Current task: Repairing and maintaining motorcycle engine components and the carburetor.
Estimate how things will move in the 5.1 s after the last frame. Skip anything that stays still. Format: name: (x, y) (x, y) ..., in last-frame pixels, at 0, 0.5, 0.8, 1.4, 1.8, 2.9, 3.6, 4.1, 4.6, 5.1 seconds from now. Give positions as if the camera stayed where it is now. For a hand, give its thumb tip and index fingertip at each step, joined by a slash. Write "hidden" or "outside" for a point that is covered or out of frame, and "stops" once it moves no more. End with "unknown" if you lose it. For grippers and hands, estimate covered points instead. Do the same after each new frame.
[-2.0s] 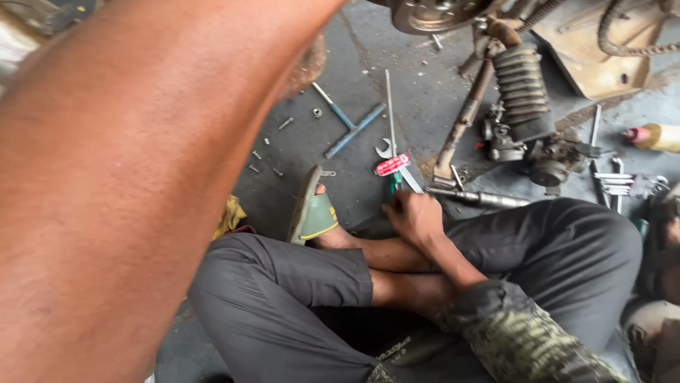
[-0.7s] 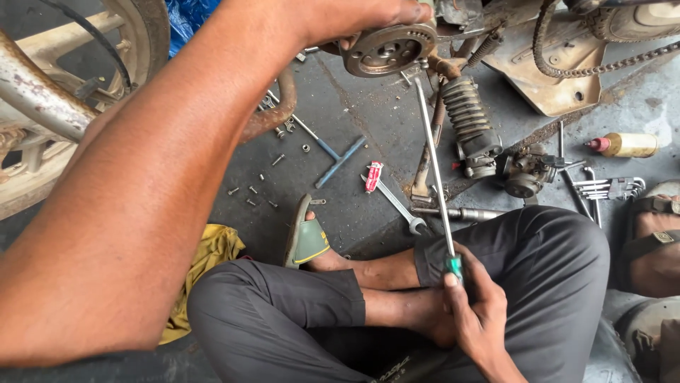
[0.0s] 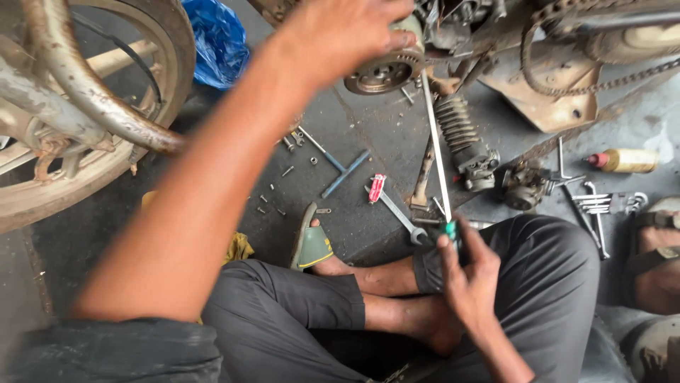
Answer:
long green-handled screwdriver: (443, 186) (433, 189) (426, 189) (427, 201) (421, 199) (445, 203) (441, 207) (450, 214) (438, 214) (436, 217)
left hand: (405, 62)/(396, 46) (413, 142)/(417, 125) (417, 147)/(417, 125) (437, 239)/(449, 199) (448, 234)/(444, 208) (458, 266)/(463, 225) (464, 255)/(459, 227) (461, 248)/(454, 220) (458, 258)/(461, 230) (454, 262)/(455, 232)
right hand: (441, 235)/(454, 211) (435, 250)/(447, 226) (429, 246)/(440, 223) (447, 234)/(434, 234) (430, 278)/(435, 258) (472, 271)/(450, 261) (459, 277)/(450, 260) (475, 277)/(447, 265) (463, 260)/(445, 251) (460, 263)/(448, 252)

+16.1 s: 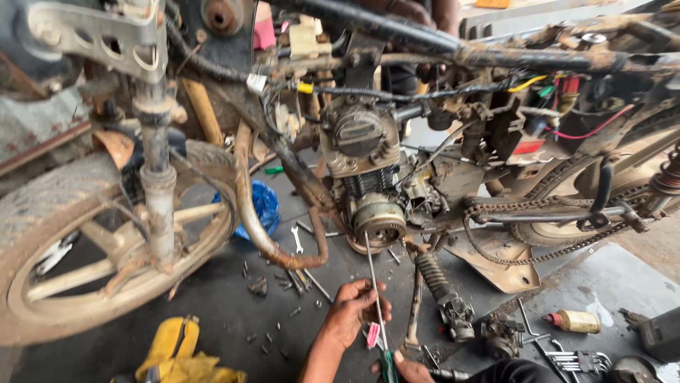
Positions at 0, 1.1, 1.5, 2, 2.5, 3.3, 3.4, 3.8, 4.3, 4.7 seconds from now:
long green-handled screwdriver: (380, 319) (398, 317) (391, 317) (390, 318) (391, 317) (392, 317) (395, 317) (389, 315) stops
left hand: (376, 290)/(385, 286) (395, 290)/(401, 282) (387, 292)/(387, 281) (390, 295)/(391, 289) (388, 285)/(388, 282) (390, 287)/(387, 282) (388, 281)/(392, 279) (386, 284)/(385, 278) (389, 280)/(392, 274) (389, 281)/(390, 276)

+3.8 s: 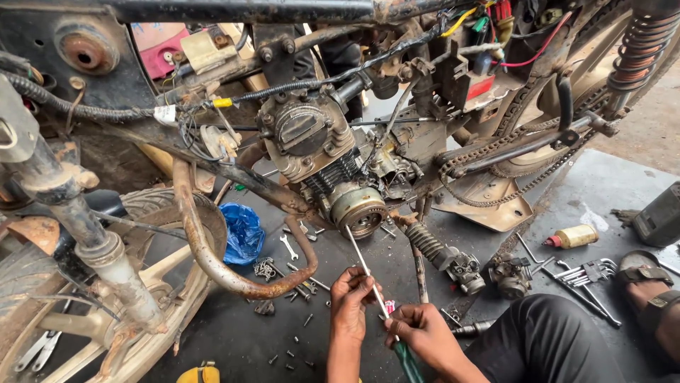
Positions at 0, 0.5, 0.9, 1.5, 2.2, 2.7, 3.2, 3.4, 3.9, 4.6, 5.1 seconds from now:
right hand: (389, 324)/(388, 333) (386, 321)/(387, 329) (388, 324)/(391, 328) (389, 315)/(384, 321) (395, 305)/(380, 323) (393, 311)/(384, 324) (386, 311)/(380, 321) (389, 303)/(377, 315) (386, 307)/(378, 319) (389, 296)/(377, 308) (396, 301)/(383, 315)

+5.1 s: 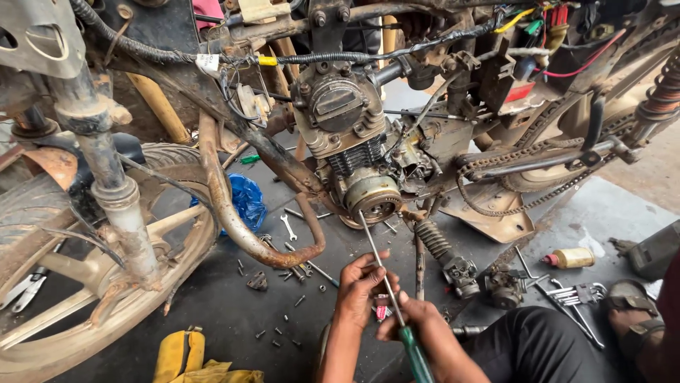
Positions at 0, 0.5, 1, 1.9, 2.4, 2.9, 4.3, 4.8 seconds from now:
long green-handled screwdriver: (394, 302) (393, 302) (391, 302) (417, 291) (417, 294) (409, 294) (398, 301) (392, 302)
left hand: (386, 270)/(388, 255) (387, 277)/(386, 264) (388, 275)/(385, 261) (418, 287)/(419, 266) (436, 310)/(426, 283) (420, 307)/(416, 270) (401, 322)/(406, 259) (399, 313)/(404, 263)
right hand: (403, 297)/(388, 310) (404, 316)/(390, 325) (411, 330)/(398, 320) (475, 342)/(447, 329) unknown

